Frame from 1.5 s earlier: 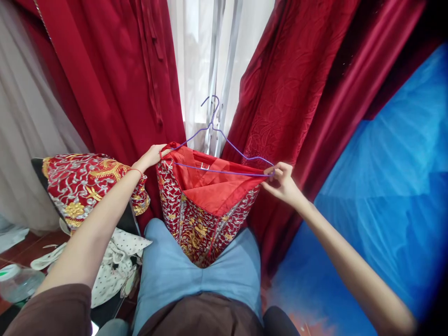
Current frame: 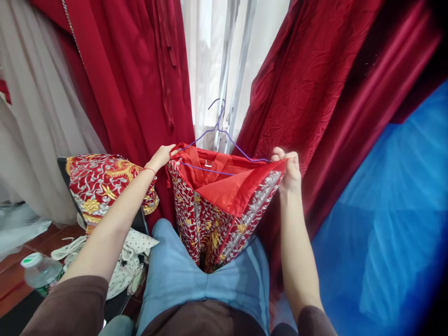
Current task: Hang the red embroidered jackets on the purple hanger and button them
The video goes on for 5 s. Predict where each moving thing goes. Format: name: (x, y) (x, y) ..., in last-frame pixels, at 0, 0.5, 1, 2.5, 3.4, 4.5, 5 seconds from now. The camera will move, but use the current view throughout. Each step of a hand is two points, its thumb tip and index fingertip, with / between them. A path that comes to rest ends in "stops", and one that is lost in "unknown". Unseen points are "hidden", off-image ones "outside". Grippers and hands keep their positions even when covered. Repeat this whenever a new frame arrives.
red embroidered garment with red lining: (217, 205) (213, 207) (213, 205) (214, 192) (214, 202) stops
left hand: (179, 150)/(177, 154) (183, 155)/(179, 157) (182, 148)/(185, 157) (200, 119)/(201, 121) (200, 151)/(197, 150) (199, 152)/(194, 153) (199, 152)/(194, 153)
right hand: (290, 156)/(275, 156) (248, 145)/(247, 151) (245, 178)/(234, 170) (202, 145)/(202, 146) (201, 148)/(199, 149) (189, 193)/(189, 200) (190, 196)/(190, 200)

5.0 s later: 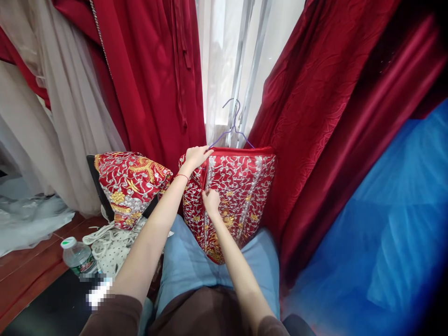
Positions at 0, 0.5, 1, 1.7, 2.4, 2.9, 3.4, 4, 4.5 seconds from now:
red embroidered garment with red lining: (227, 201) (227, 198) (228, 198) (228, 197) (225, 202) (226, 201) (227, 198) (228, 192) (228, 191)
left hand: (213, 150)/(208, 151) (213, 149)/(207, 151) (213, 149)/(207, 151) (214, 149)/(208, 151) (199, 181)/(197, 180) (205, 187)/(203, 188) (213, 193)/(214, 195) (201, 191)/(201, 194) (204, 192)/(203, 190)
right hand: (203, 191)/(203, 196) (204, 192)/(203, 194) (204, 191)/(202, 194) (207, 183)/(205, 189) (206, 190)/(203, 192) (205, 191)/(203, 193) (205, 192)/(203, 194) (205, 184)/(202, 187) (205, 176)/(202, 178)

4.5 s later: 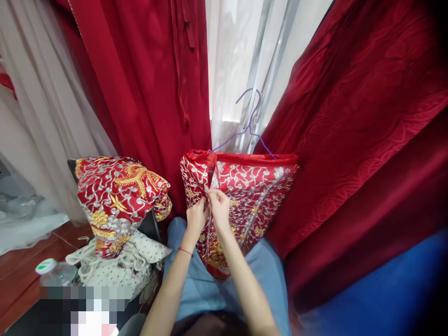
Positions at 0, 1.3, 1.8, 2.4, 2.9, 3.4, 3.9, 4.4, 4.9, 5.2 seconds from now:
red embroidered garment with red lining: (236, 205) (235, 212) (233, 214) (232, 212) (234, 212) (234, 214) (233, 217) (237, 220) (232, 215) (236, 218)
left hand: (207, 204)/(207, 201) (205, 178)/(208, 176) (209, 180)/(210, 177) (156, 172)/(149, 179) (162, 168)/(157, 178) (108, 150)/(85, 151) (210, 154)/(210, 150) (205, 170)/(207, 167) (205, 220)/(205, 221) (205, 207)/(207, 206)
right hand: (209, 190)/(205, 191) (206, 171)/(204, 174) (210, 161)/(207, 168) (255, 164)/(253, 173) (236, 161)/(236, 170) (149, 197)/(146, 185) (221, 165)/(220, 167) (213, 176)/(209, 181) (209, 210)/(203, 211) (205, 218)/(202, 219)

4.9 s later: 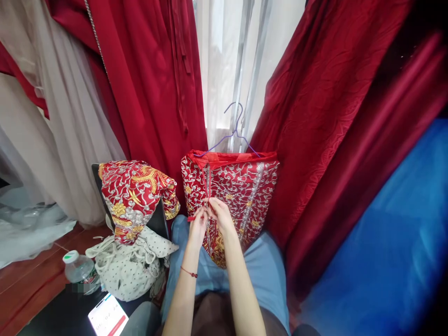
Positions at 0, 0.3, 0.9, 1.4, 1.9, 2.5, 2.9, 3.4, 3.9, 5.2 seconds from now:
left hand: (205, 209)/(206, 211) (206, 197)/(207, 197) (201, 164)/(199, 161) (193, 154)/(195, 154) (193, 152)/(189, 150) (196, 151)/(189, 150) (194, 153)/(191, 151) (193, 153)/(190, 151) (167, 148)/(160, 153) (203, 168)/(200, 170)
right hand: (209, 199)/(203, 201) (206, 206)/(203, 208) (218, 200)/(218, 203) (236, 186)/(231, 192) (236, 195)/(236, 204) (272, 209)/(271, 218) (244, 191)/(240, 190) (245, 163)/(248, 161) (256, 159)/(263, 159) (221, 155)/(219, 157)

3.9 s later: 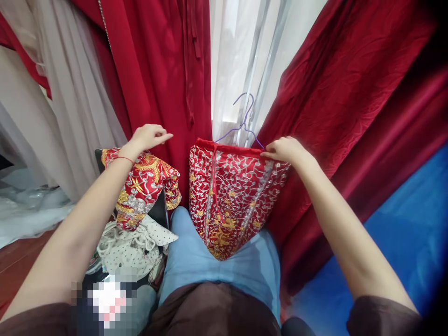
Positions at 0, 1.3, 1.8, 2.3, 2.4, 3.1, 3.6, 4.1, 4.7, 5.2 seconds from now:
left hand: (171, 138)/(164, 143) (207, 160)/(204, 163) (193, 155)/(186, 156) (191, 172)/(186, 167) (194, 173)/(191, 170) (194, 181)/(194, 178) (204, 183)/(199, 179) (205, 148)/(206, 148) (207, 150)/(208, 149) (221, 160)/(220, 164)
right hand: (262, 154)/(270, 155) (226, 148)/(224, 150) (225, 148)/(224, 150) (227, 153)/(230, 153) (239, 158)/(242, 157) (274, 153)/(278, 156) (272, 158)/(282, 157) (286, 158)/(287, 157) (246, 155)/(251, 157) (210, 177)/(210, 185)

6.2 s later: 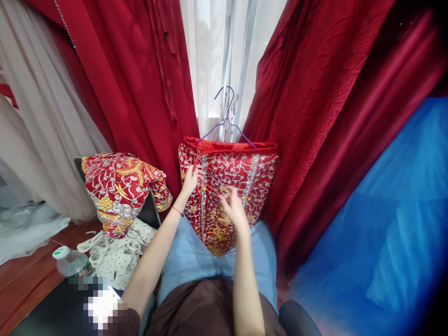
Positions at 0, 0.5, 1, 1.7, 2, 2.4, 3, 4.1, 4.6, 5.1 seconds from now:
left hand: (200, 166)/(201, 169) (189, 162)/(191, 163) (188, 161)/(187, 166) (189, 161)/(188, 167) (192, 157)/(193, 163) (193, 153)/(190, 154) (204, 148)/(202, 152) (189, 151)/(191, 154) (206, 160)/(203, 158) (198, 146)/(196, 151)
right hand: (219, 196)/(220, 190) (200, 143)/(202, 142) (197, 154)/(194, 149) (201, 154)/(200, 158) (197, 165)/(192, 160) (218, 147)/(217, 151) (202, 155)/(203, 155) (210, 164)/(209, 168) (202, 154)/(197, 152) (202, 146)/(199, 146)

